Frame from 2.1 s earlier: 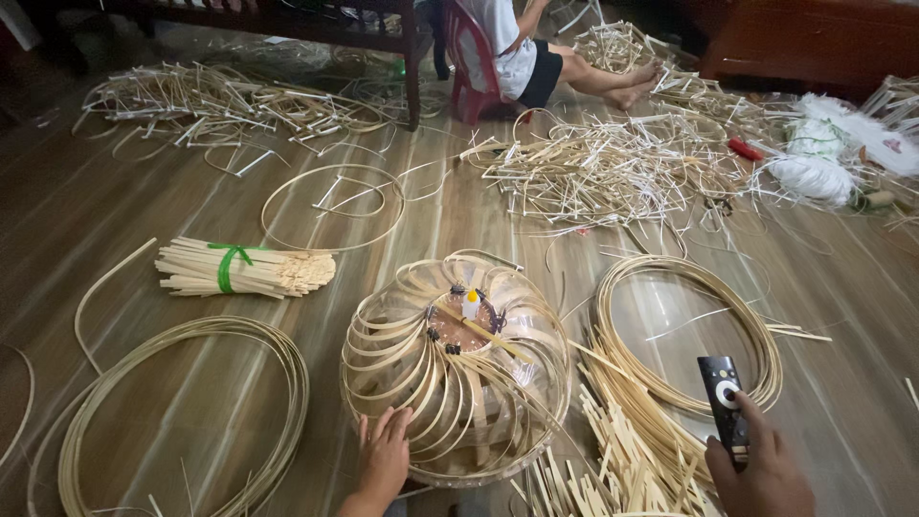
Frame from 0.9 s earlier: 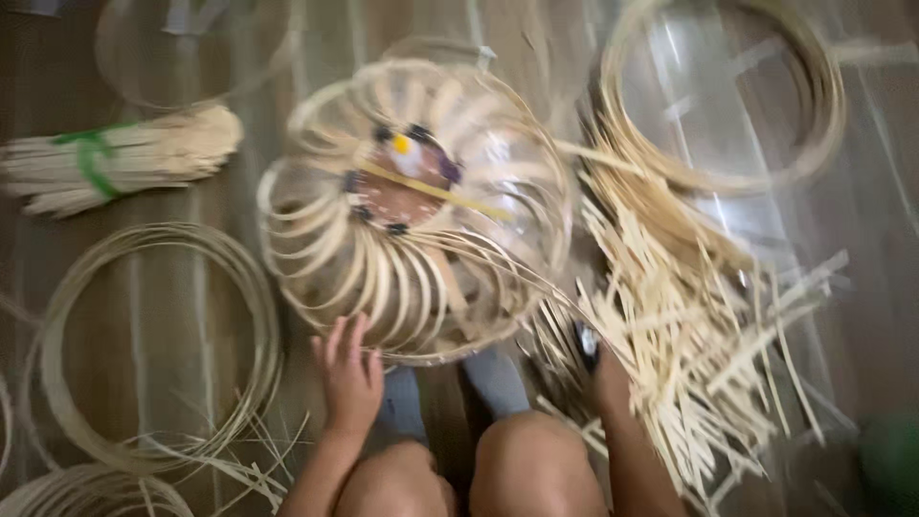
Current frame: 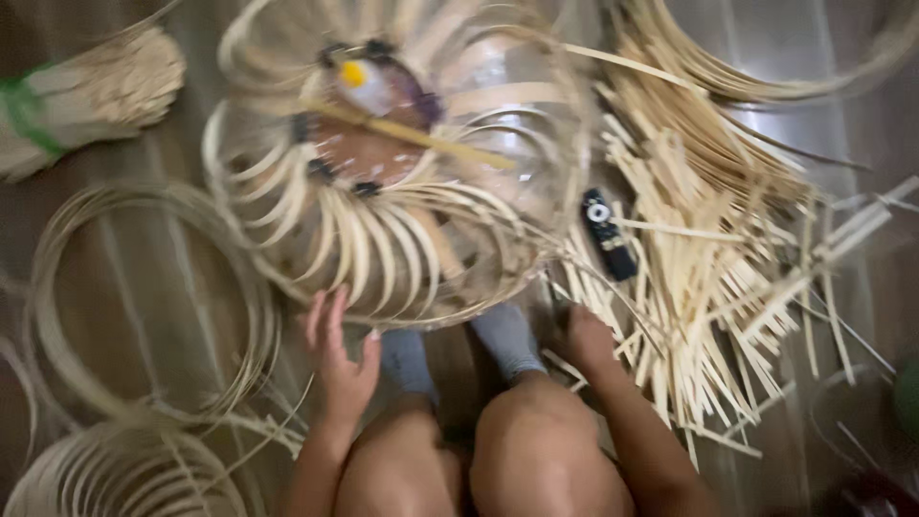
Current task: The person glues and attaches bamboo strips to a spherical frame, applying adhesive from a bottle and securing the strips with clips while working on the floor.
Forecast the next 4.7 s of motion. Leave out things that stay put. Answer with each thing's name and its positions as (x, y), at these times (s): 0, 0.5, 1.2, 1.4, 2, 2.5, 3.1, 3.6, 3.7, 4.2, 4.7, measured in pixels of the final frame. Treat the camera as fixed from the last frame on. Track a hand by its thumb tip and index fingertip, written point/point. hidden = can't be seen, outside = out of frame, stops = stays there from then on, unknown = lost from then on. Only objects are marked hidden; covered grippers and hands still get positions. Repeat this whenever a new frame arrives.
spherical bamboo frame: (399, 151) (423, 143) (405, 145) stops
wooden-handled knife: hidden (587, 379) (387, 377) (336, 376) (324, 374) (333, 373) (334, 381) (331, 382) (326, 384) (332, 385) (355, 381)
long thin bamboo strip: hidden hidden (548, 166) (548, 166) (577, 156) (578, 159) (478, 207) (487, 184) (486, 181) (487, 181) (493, 201)
left hand: (372, 335)/(340, 294) (391, 327)/(382, 303) (437, 370)/(437, 341) (376, 372)/(363, 355) (360, 365)/(336, 346) (369, 367)/(345, 347) (370, 369)/(345, 349) (368, 374)/(340, 353) (366, 373)/(335, 353) (374, 375)/(342, 353) (396, 373)/(369, 351)
right hand: (550, 331)/(566, 313) (595, 396)/(592, 372) (493, 378)/(468, 324) (591, 276)/(603, 231) (657, 231)/(654, 208) (644, 199)/(646, 174) (560, 413)/(535, 364) (456, 314)/(435, 306) (454, 309)/(433, 300) (447, 310)/(426, 295) (522, 280)/(511, 284)

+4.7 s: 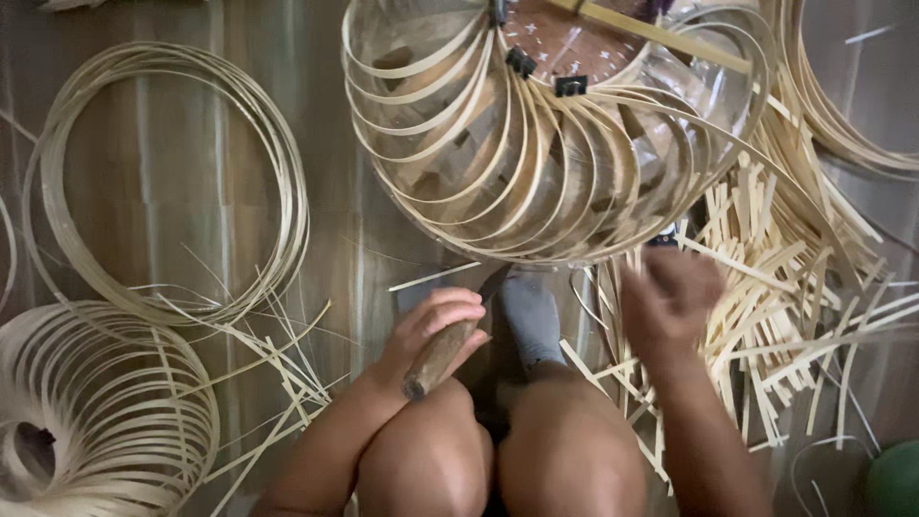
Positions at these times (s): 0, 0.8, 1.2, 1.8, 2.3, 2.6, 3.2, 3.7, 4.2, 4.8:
wooden-handled knife: (451, 336) (507, 334) (513, 330) (516, 331) (507, 327) (509, 321) (500, 310) (504, 307) (602, 334) (693, 324)
long thin bamboo strip: (747, 148) (717, 180) (699, 203) (684, 184) (682, 183) (677, 180) (678, 179) (677, 179) (667, 175) (659, 175)
left hand: (488, 336)/(480, 310) (507, 325)/(507, 300) (508, 323)/(504, 298) (509, 326)/(510, 298) (509, 325)/(506, 299) (506, 320)/(507, 294) (503, 309)/(494, 279) (503, 306)/(495, 276) (535, 311)/(569, 287) (475, 307)/(490, 261)
right hand: (628, 270)/(620, 272) (743, 306)/(733, 281) (676, 380)/(673, 336) (592, 301)/(596, 293) (579, 281)/(574, 275) (581, 279)/(570, 273) (564, 273)/(560, 272) (568, 274)/(562, 268) (571, 286)/(569, 274) (646, 323)/(654, 314)

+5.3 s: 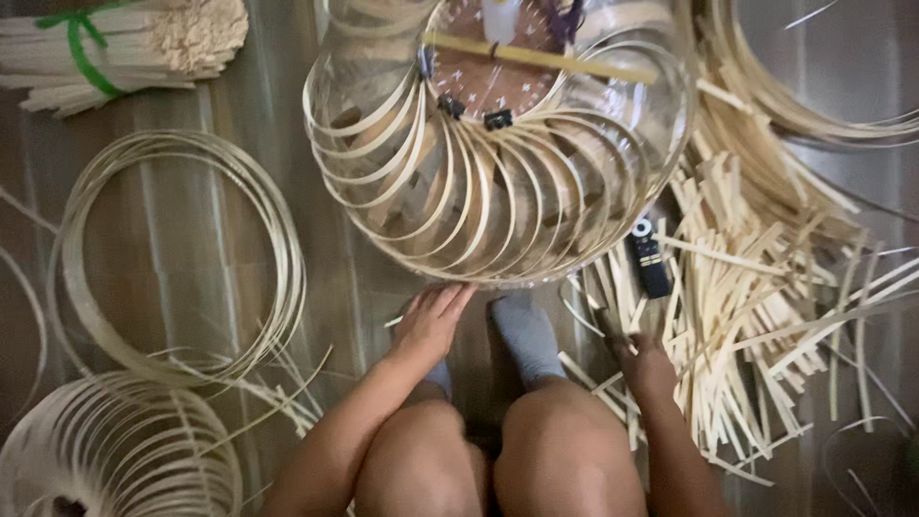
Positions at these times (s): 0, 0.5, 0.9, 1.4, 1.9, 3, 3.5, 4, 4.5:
spherical bamboo frame: (498, 118) (472, 111) (421, 137) (419, 149) (421, 135) (441, 134) stops
flat bamboo strip: hidden hidden hidden hidden (707, 219) (540, 284) (596, 191) hidden hidden
left hand: (454, 314)/(472, 282) (425, 320)/(411, 288) (333, 290)/(335, 278) (364, 313)/(375, 299) (367, 303)/(378, 289) (511, 275)/(520, 262) (492, 241)/(468, 186) (489, 235)/(465, 180) (479, 233)/(462, 183)
right hand: (620, 345)/(634, 337) (637, 186)/(614, 173) (559, 333)/(547, 302) (687, 255)/(698, 253) (690, 259)/(695, 261) (572, 308)/(567, 296) (632, 229)/(628, 210) (654, 266)/(652, 264) (662, 289)/(659, 274)

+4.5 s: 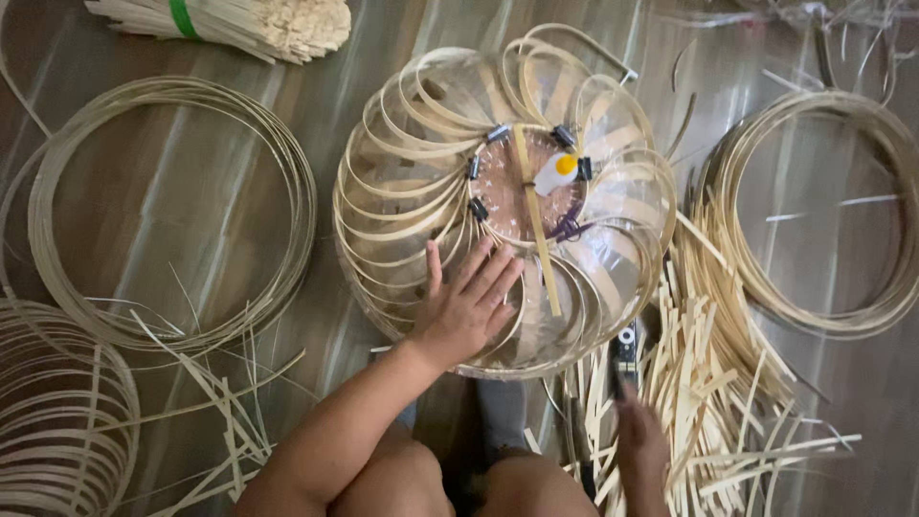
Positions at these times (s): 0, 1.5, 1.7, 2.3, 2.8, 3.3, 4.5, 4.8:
flat bamboo strip: hidden (558, 278) (560, 279) (563, 279) (558, 275) (628, 365) (579, 323) (587, 329)
right hand: (622, 407)/(622, 393) (570, 305)/(562, 289) (569, 307)/(563, 291) (569, 312)/(562, 290) (567, 311)/(557, 286) (629, 414)/(636, 402) (616, 326)/(610, 310) (580, 304)/(578, 287)

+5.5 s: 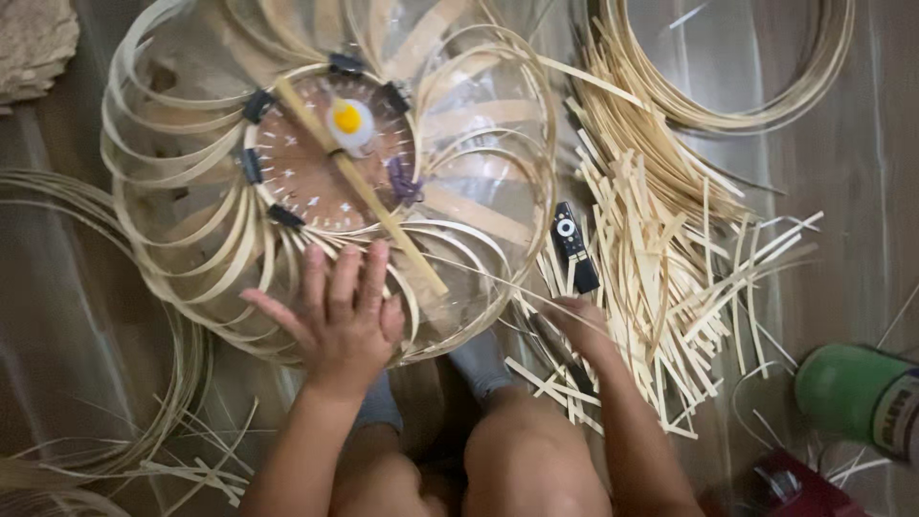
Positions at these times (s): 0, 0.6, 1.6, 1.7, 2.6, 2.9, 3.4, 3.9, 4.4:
flat bamboo strip: (517, 290) (524, 299) (515, 301) (512, 301) hidden hidden hidden hidden (454, 295)
flat bamboo strip: hidden hidden (644, 192) (632, 219) (407, 251) (408, 251) (407, 253) (420, 263) (461, 283)
left hand: (391, 296)/(380, 244) (390, 296)/(374, 249) (381, 303)/(368, 257) (381, 300)/(368, 256) (382, 303)/(358, 256) (381, 304)/(360, 257) (384, 307)/(360, 257) (385, 308)/(361, 256) (391, 312)/(376, 273)
right hand: (550, 308)/(552, 301) (661, 261)/(660, 251) (644, 217)/(639, 211) (631, 245)/(626, 237) (436, 268)/(418, 254) (441, 270)/(419, 256) (440, 272)/(416, 253) (431, 266)/(421, 247) (370, 192)/(362, 132)

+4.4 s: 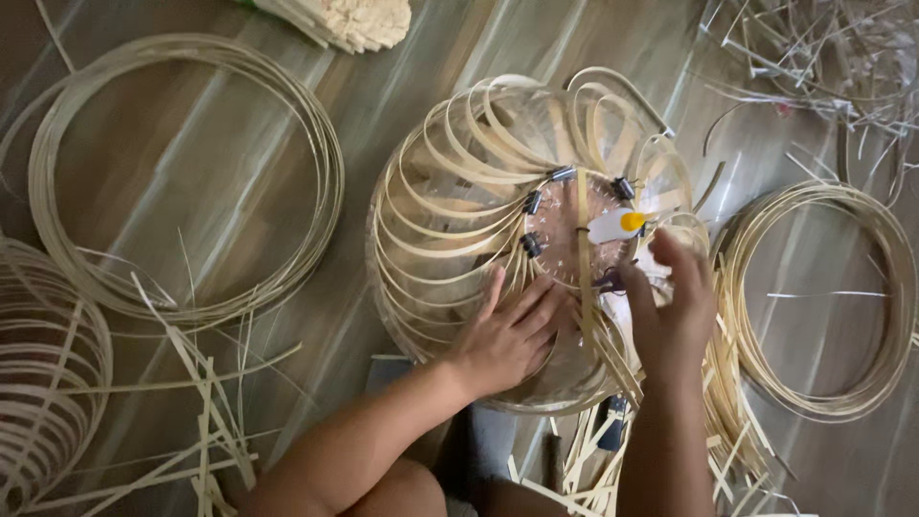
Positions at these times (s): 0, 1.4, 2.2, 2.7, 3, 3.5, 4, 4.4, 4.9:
glue bottle with yellow cap: (616, 225) (591, 355) (592, 353) (603, 360) (605, 360) (597, 352) (595, 348) (633, 347) (661, 218)
right hand: (625, 268)/(657, 235) (572, 366)/(603, 338) (574, 361)/(603, 333) (583, 365)/(614, 343) (585, 363)/(615, 341) (579, 357)/(608, 335) (575, 352)/(604, 328) (619, 353)/(640, 330) (632, 229)/(663, 205)

